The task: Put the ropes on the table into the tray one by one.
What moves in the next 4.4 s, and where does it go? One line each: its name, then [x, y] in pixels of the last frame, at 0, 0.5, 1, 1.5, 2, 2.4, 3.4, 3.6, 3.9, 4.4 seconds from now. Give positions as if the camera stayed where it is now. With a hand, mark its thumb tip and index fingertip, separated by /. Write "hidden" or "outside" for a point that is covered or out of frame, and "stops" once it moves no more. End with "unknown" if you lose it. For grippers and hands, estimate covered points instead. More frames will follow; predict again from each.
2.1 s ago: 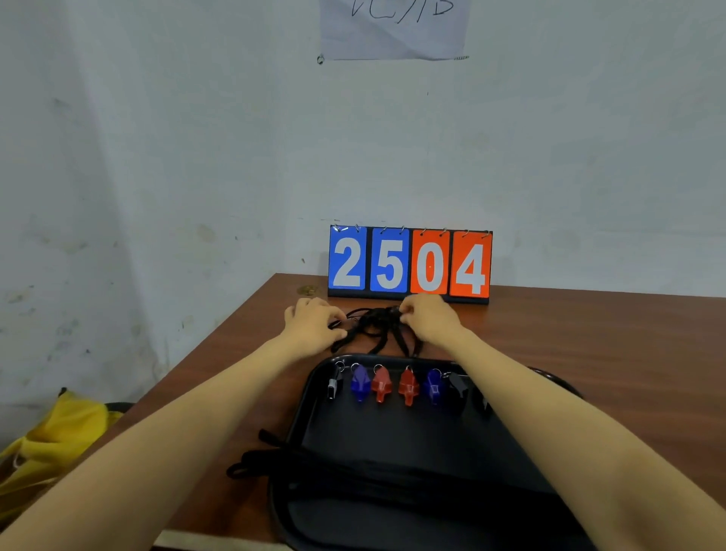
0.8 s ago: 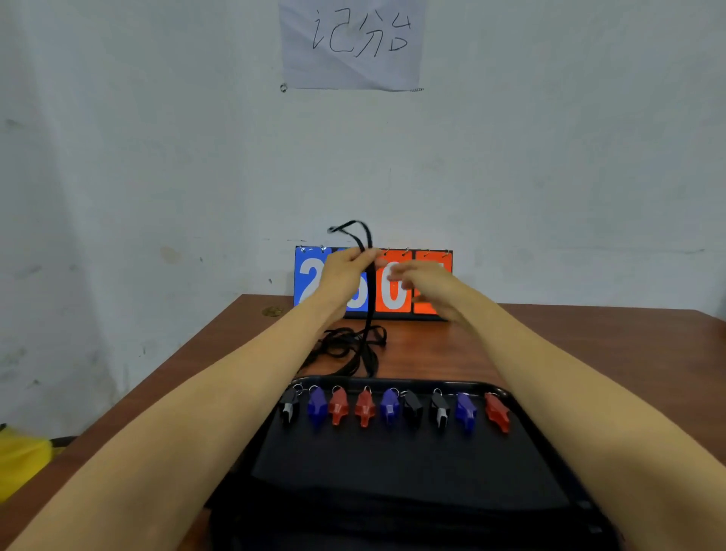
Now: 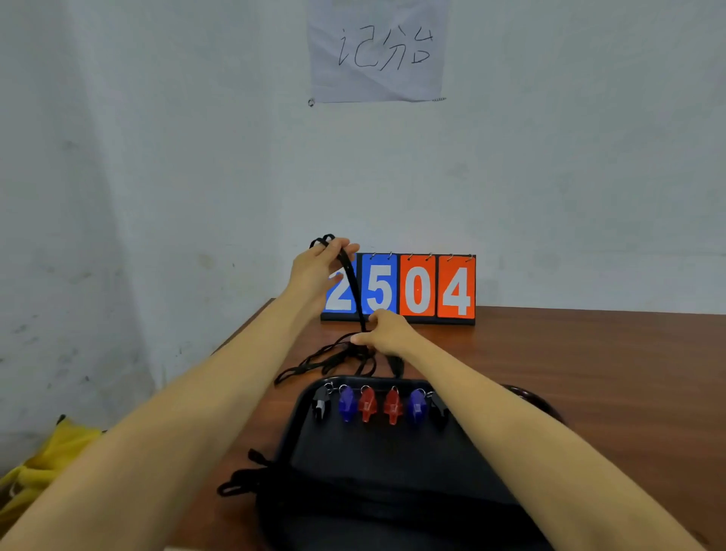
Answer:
black rope: [358, 301] [355, 307] [360, 310] [371, 275] [353, 256] [376, 254] [434, 468] [435, 475] stops
left hand: [341, 242]/[350, 243] [300, 284]/[309, 285] [320, 357]/[326, 373] [363, 289]/[357, 283] [346, 253]/[352, 264] [314, 241]/[321, 243] [296, 433]/[287, 440] [294, 442]/[288, 444] [299, 425]/[292, 425] [295, 426]/[290, 422]
right hand: [351, 337]/[365, 324] [371, 302]/[372, 307] [377, 280]/[369, 274] [380, 253]/[373, 253] [410, 285]/[409, 288] [474, 255]/[465, 257] [660, 499]/[653, 510] [660, 513]/[658, 527] [648, 478]/[634, 480] [603, 480]/[609, 490]

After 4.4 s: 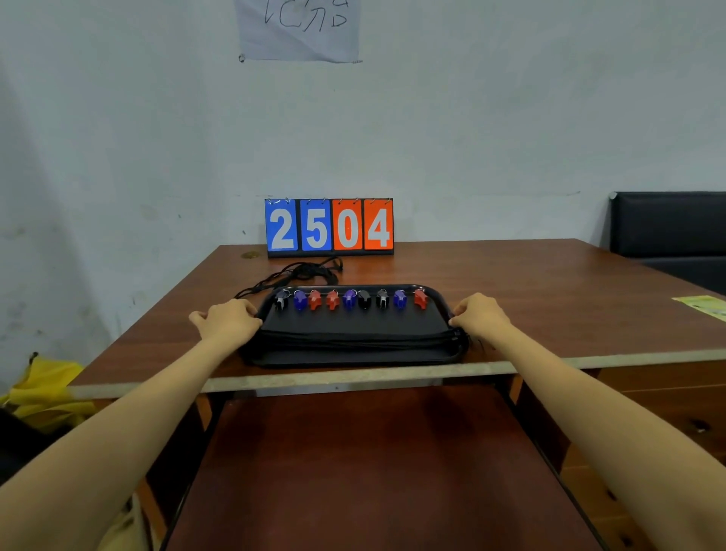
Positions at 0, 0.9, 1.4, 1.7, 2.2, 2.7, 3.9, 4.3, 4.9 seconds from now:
black rope: hidden [318, 267] [321, 267] [327, 237] [321, 224] [313, 220] [329, 220] [327, 217] [323, 219]
left hand: [257, 315]/[253, 315] [292, 279]/[285, 279] [306, 280]/[305, 272] [311, 233]/[306, 221] [312, 231]/[310, 236] [311, 193]/[316, 200] [323, 217]/[325, 225] [318, 210]/[321, 217] [314, 216]/[316, 224]
right hand: [451, 321]/[455, 328] [354, 266]/[353, 265] [328, 264]/[334, 265] [331, 229]/[333, 230] [352, 209]/[347, 210] [326, 222]/[335, 220] [336, 229]/[336, 216] [327, 233]/[330, 230] [334, 214]/[332, 226]

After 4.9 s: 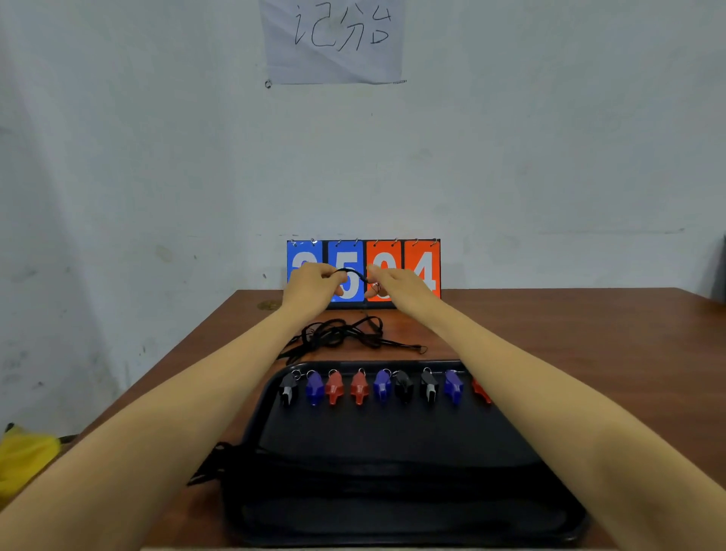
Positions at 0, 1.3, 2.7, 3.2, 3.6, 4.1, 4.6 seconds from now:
black rope: [354, 273] [347, 276] [394, 454] [393, 459] hidden hidden hidden
black rope: [352, 333] [352, 333] [352, 333] [352, 333] [352, 333] [389, 343] [397, 301]
left hand: [342, 269]/[344, 278] [391, 215]/[393, 226] [247, 427]/[245, 433] [283, 410]/[269, 407] [380, 360]/[378, 356] [385, 335]/[388, 327] [392, 297]/[391, 301]
right hand: [369, 267]/[365, 281] [467, 166]/[454, 174] [577, 453]/[575, 459] [550, 451]/[547, 428] [419, 361]/[424, 350] [413, 347]/[420, 344] [417, 291]/[414, 293]

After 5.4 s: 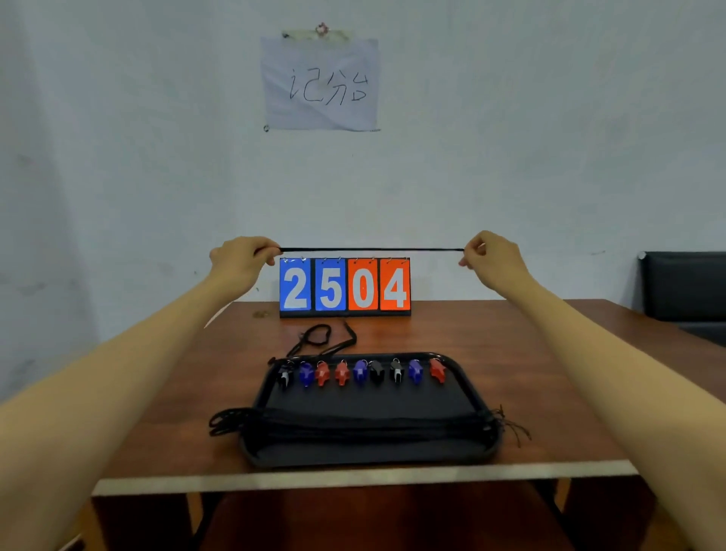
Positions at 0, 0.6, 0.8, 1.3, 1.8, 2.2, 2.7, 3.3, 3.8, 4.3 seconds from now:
black rope: [363, 249] [365, 424] [372, 473] [380, 507] [372, 497] hidden hidden hidden hidden hidden
black rope: [338, 345] [338, 345] [338, 345] [338, 345] [338, 345] [338, 345] [338, 345] [315, 343] [303, 299] [289, 266]
left hand: [270, 241]/[277, 249] [251, 362]/[254, 365] [254, 383]/[246, 390] [254, 404]/[251, 413] [263, 410]/[255, 406] [323, 391]/[318, 390] [306, 335]/[303, 336] [325, 321]/[323, 323] [322, 287]/[324, 296] [283, 261]/[283, 265]
right hand: [471, 249]/[465, 253] [487, 365]/[486, 367] [494, 390]/[492, 393] [499, 413]/[498, 421] [499, 413]/[498, 414] [428, 394]/[424, 385] [344, 342]/[340, 333] [334, 324]/[335, 325] [339, 302]/[339, 298] [359, 281]/[357, 288]

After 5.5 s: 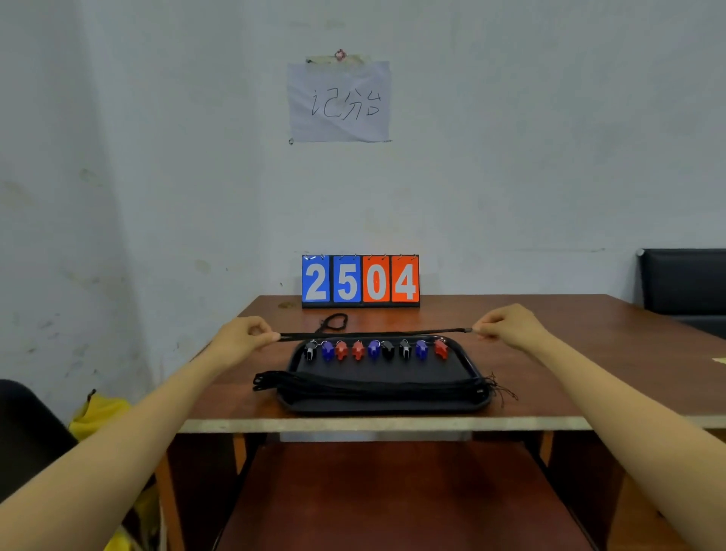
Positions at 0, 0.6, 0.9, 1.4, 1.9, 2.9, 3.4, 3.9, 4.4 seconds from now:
black rope: [369, 334] [378, 376] [377, 381] [378, 382] hidden hidden hidden hidden hidden
black rope: [332, 323] [332, 323] [332, 323] [332, 323] [332, 323] [326, 323] [358, 316] [343, 313] [347, 260]
left hand: [280, 335]/[273, 342] [280, 361]/[269, 369] [282, 369]/[272, 377] [281, 369]/[270, 374] [315, 331]/[312, 331] [313, 325]/[312, 325] [354, 259]/[351, 258] [353, 256]/[355, 258] [305, 266]/[306, 268]
right hand: [475, 328]/[473, 330] [495, 376]/[491, 376] [499, 384]/[495, 387] [498, 371]/[491, 371] [403, 345]/[401, 343] [344, 317]/[342, 322] [354, 273]/[352, 274] [364, 256]/[361, 250] [422, 244]/[422, 250]

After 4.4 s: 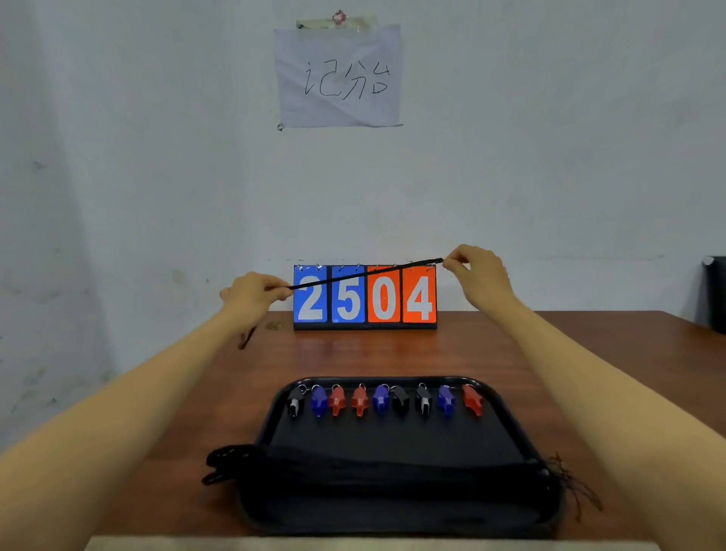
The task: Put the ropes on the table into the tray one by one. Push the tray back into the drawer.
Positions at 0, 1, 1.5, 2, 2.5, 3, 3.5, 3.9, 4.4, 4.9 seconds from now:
black plastic tray: [392, 451] [392, 451] [392, 451] [392, 451] [392, 451] [392, 451] [389, 448] [389, 447] [403, 541] outside
black rope: [346, 277] [380, 446] [388, 472] [389, 468] [387, 469] hidden hidden hidden hidden hidden
left hand: [289, 286]/[291, 289] [242, 430]/[234, 435] [249, 449]/[240, 455] [252, 453]/[245, 457] [270, 425]/[261, 401] [279, 398]/[267, 396] [274, 420]/[273, 402] [270, 411]/[272, 397] [234, 467]/[242, 436] outside
right hand: [448, 258]/[447, 264] [547, 441]/[565, 445] [576, 465]/[578, 470] [571, 470]/[582, 474] [544, 423]/[543, 414] [508, 406]/[510, 407] [507, 417]/[498, 408] [514, 414]/[501, 407] [582, 468]/[556, 442] outside

